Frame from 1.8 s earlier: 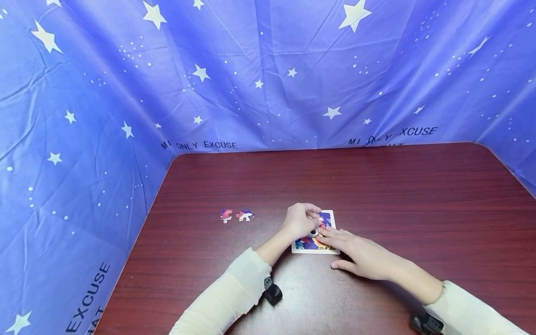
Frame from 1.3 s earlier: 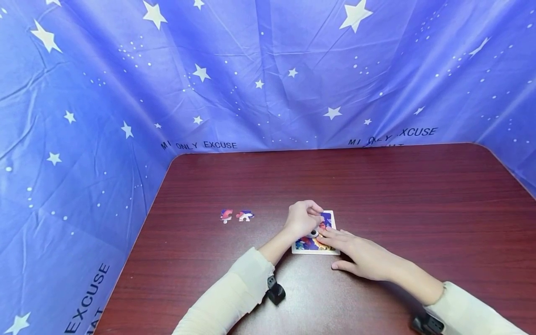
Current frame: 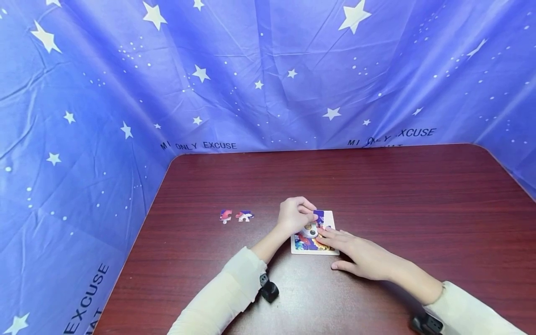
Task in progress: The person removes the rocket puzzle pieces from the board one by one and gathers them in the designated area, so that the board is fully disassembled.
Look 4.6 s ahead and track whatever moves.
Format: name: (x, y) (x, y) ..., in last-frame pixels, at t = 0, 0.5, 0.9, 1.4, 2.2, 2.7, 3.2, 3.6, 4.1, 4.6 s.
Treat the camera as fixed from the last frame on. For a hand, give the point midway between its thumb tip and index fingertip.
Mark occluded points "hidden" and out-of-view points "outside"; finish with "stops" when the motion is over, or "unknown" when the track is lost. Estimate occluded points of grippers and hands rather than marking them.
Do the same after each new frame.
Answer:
purple corner puzzle piece: (318, 217) (301, 218) (285, 218) (270, 212) (269, 215) stops
left hand: (321, 214) (303, 217) (288, 216) (272, 210) (270, 211) (269, 212) (272, 211) (295, 220) (306, 232) (306, 232)

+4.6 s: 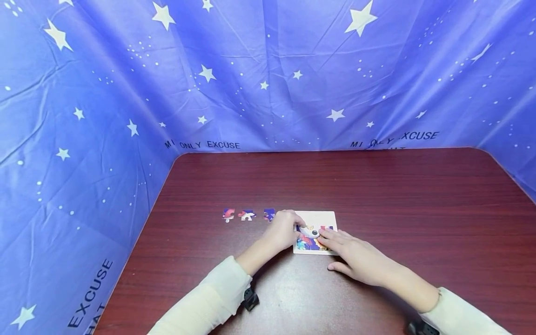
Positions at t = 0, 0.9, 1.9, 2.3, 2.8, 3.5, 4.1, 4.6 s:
purple and white puzzle piece: (304, 231) (303, 230) (303, 229) (303, 229) (305, 229) (300, 229) (273, 233) (251, 234)
left hand: (308, 232) (308, 233) (307, 233) (307, 231) (309, 226) (301, 223) (272, 228) (249, 230)
right hand: (327, 253) (318, 257) (318, 259) stops

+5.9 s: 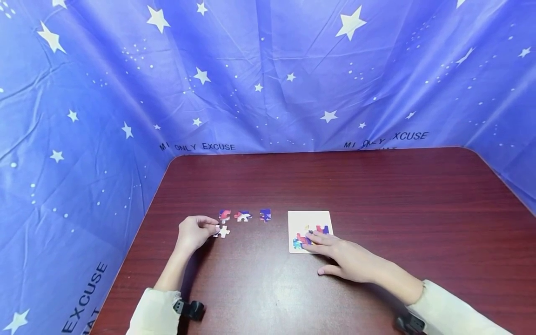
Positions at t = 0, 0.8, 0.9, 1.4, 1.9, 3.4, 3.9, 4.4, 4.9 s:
left hand: (220, 229) (221, 229) (221, 229) (221, 229) (221, 229) (307, 227) (316, 230) (316, 226) (315, 225)
right hand: (314, 261) (314, 260) (314, 260) (314, 259) (315, 260) (323, 255) stops

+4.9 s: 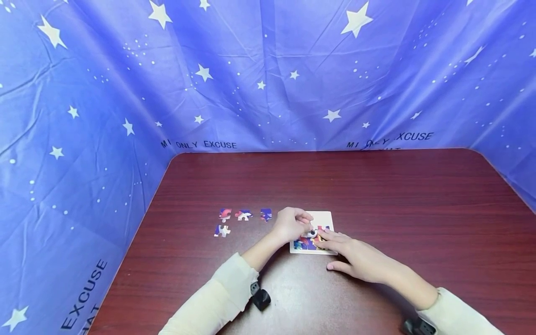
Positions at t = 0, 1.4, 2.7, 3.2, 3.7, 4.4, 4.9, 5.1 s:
white rocket window puzzle piece: (311, 233) (292, 237) (246, 235) (242, 230) stops
left hand: (316, 226) (295, 230) (248, 232) (244, 227) (245, 227) (259, 223) (288, 220) (298, 222)

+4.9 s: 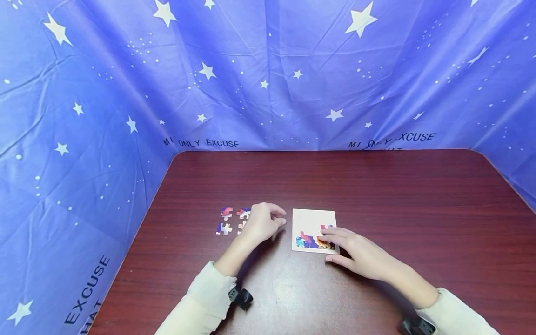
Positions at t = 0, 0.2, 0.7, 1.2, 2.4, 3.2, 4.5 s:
red and purple puzzle piece: (327, 227) (327, 227) (327, 227) (327, 230) (331, 230) (332, 230) (303, 230)
left hand: (290, 219) (300, 221) (321, 231) (326, 233) (331, 228) (333, 228) (303, 230)
right hand: (328, 249) (329, 249) (331, 257) (336, 264) (340, 263) stops

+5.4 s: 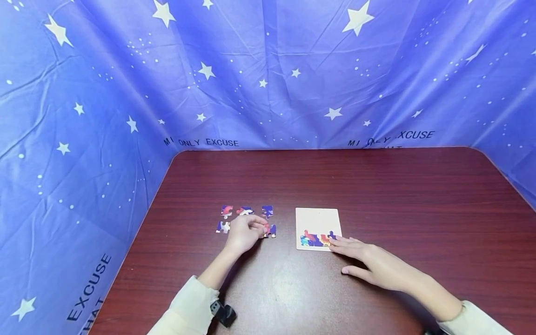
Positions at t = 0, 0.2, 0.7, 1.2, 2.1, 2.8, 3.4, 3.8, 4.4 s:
left hand: (269, 229) (268, 228) (267, 228) (268, 227) (309, 229) (314, 237) stops
right hand: (339, 260) (339, 260) (340, 260) (340, 260) (335, 252) (330, 231) unknown

